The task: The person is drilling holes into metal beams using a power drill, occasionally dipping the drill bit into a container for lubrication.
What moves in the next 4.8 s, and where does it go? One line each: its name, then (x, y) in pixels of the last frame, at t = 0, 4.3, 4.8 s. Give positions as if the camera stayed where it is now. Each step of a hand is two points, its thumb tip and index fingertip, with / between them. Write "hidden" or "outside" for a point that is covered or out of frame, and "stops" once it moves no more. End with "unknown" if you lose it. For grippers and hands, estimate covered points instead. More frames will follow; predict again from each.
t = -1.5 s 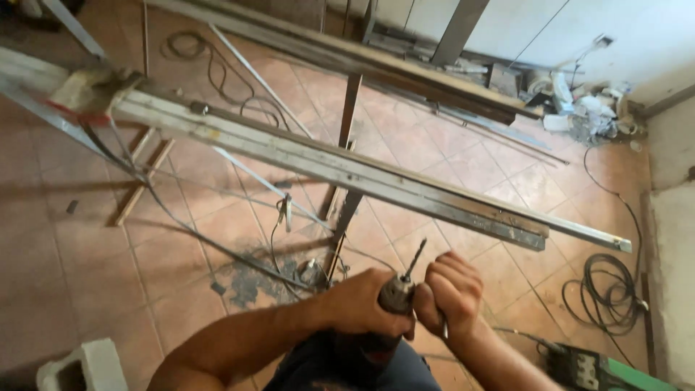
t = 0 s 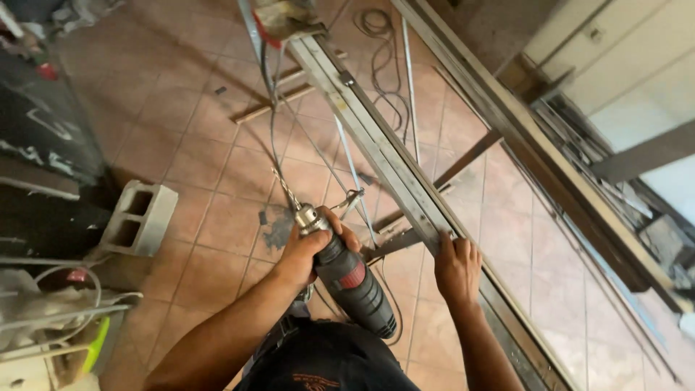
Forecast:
black and red power drill: (347, 277) (335, 6) (343, 13)
left hand: (334, 236)/(341, 230) outside outside

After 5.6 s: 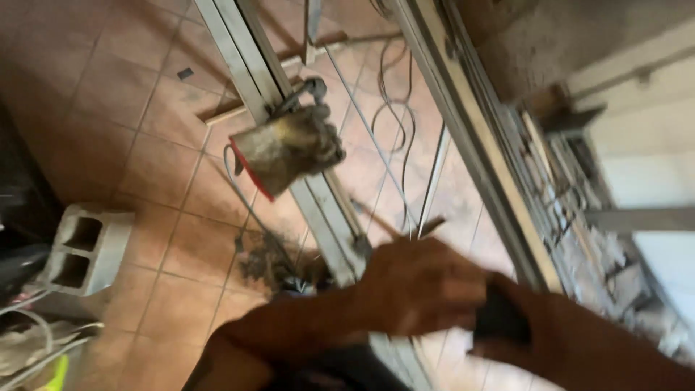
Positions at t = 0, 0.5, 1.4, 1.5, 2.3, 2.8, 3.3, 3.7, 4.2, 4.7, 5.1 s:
black and red power drill: (494, 313) (475, 332) (466, 325) (467, 324) (457, 314) (453, 310) (451, 306) (449, 306) (447, 306) (450, 308) (451, 315)
left hand: (471, 319)/(485, 296) (462, 319)/(482, 304) (459, 324)/(463, 286) (459, 326)/(463, 286) (444, 312)/(452, 273) (438, 312)/(449, 270) (440, 303)/(450, 265) (436, 305)/(446, 265) (433, 304)/(445, 263) (438, 312)/(449, 266) (438, 315)/(446, 268)
right hand: (467, 352)/(457, 292) (460, 351)/(468, 308) (446, 356)/(476, 321) (447, 354)/(479, 319) (438, 340)/(478, 306) (436, 335)/(477, 291) (437, 343)/(469, 286) (434, 341)/(472, 292) (432, 340)/(459, 285) (435, 345)/(460, 284) (440, 346)/(459, 273)

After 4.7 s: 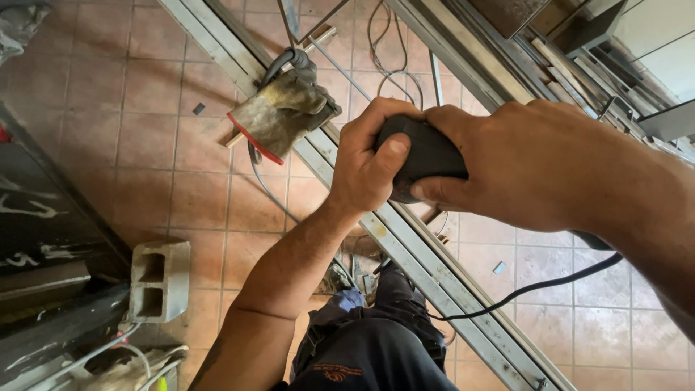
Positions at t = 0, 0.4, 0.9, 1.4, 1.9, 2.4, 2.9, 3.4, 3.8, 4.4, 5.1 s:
black and red power drill: (428, 154) (432, 162) (442, 164) (442, 155) (444, 160) (452, 159) (440, 162) (441, 165) (439, 163) stops
right hand: (422, 192)/(440, 139) (425, 189)/(436, 128) (454, 183)/(441, 158) (451, 188)/(445, 152) (451, 198)/(442, 147) (455, 198)/(445, 151) (449, 198)/(438, 145) (445, 198)/(438, 146) (449, 196)/(441, 149) (453, 194)/(440, 148) (450, 198)/(444, 139)

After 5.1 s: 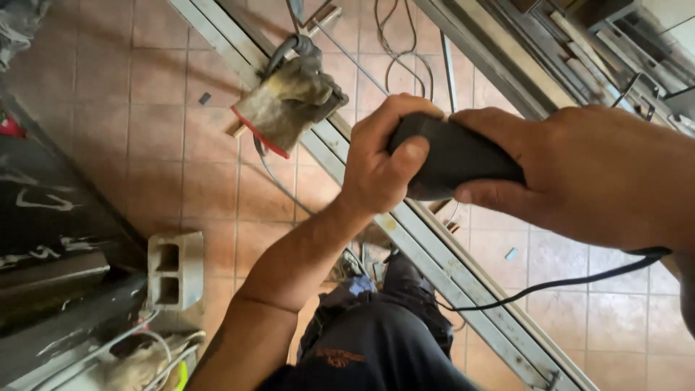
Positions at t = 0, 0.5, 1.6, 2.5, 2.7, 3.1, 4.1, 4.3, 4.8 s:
black and red power drill: (456, 155) (464, 153) (531, 352) (526, 339) (539, 355) outside hidden hidden hidden
left hand: (418, 142)/(438, 119) (422, 136)/(441, 114) (517, 381)/(574, 343) (476, 341)/(546, 308) (475, 338)/(558, 328) outside outside outside outside
right hand: (467, 193)/(459, 129) (469, 192)/(461, 125) (521, 385)/(520, 369) (511, 389)/(555, 383) outside outside outside outside outside

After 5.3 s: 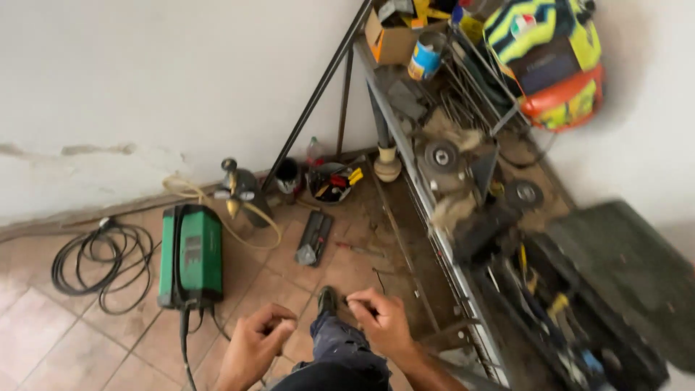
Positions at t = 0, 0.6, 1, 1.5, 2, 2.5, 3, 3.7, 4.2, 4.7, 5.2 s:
open metal can of oil: (288, 178) (288, 178) (288, 178) (288, 178) (288, 178) (288, 178) (288, 178) (286, 178) (286, 188) (283, 197) (287, 217)
left hand: (291, 316)/(295, 324) (311, 185)/(310, 190) (304, 161)/(299, 166) (305, 159)/(306, 161) (308, 176)/(311, 180) (305, 216)/(307, 221) (288, 211)/(297, 217) (300, 217)/(303, 222) (304, 221)/(307, 228) (308, 237)/(311, 243) (258, 260)/(265, 264)
right hand: (352, 301)/(349, 301) (344, 155)/(347, 155) (331, 126)/(338, 125) (338, 123)/(341, 111) (370, 134)/(371, 119) (306, 174)/(311, 176) (308, 184)/(307, 190) (296, 185)/(300, 189) (295, 196)/(304, 193) (300, 203)/(307, 199) (308, 209)/(300, 193)

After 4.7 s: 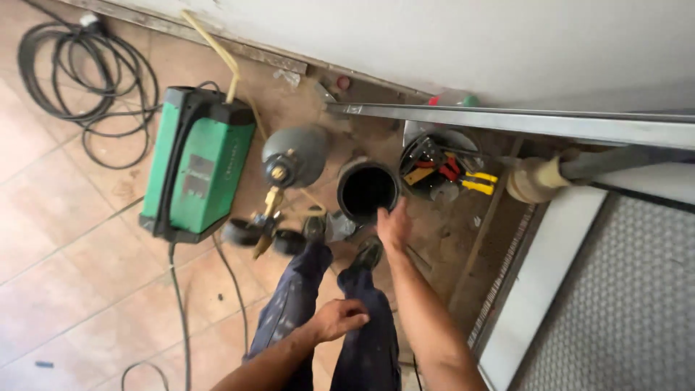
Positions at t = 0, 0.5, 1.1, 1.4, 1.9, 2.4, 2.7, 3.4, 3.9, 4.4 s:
open metal can of oil: (367, 192) outside outside outside outside outside outside outside outside outside
left hand: (367, 316)/(366, 316) outside/(282, 383) outside outside outside outside outside outside outside outside
right hand: (386, 209)/(399, 201) (395, 359)/(399, 312) outside outside outside outside outside outside outside outside

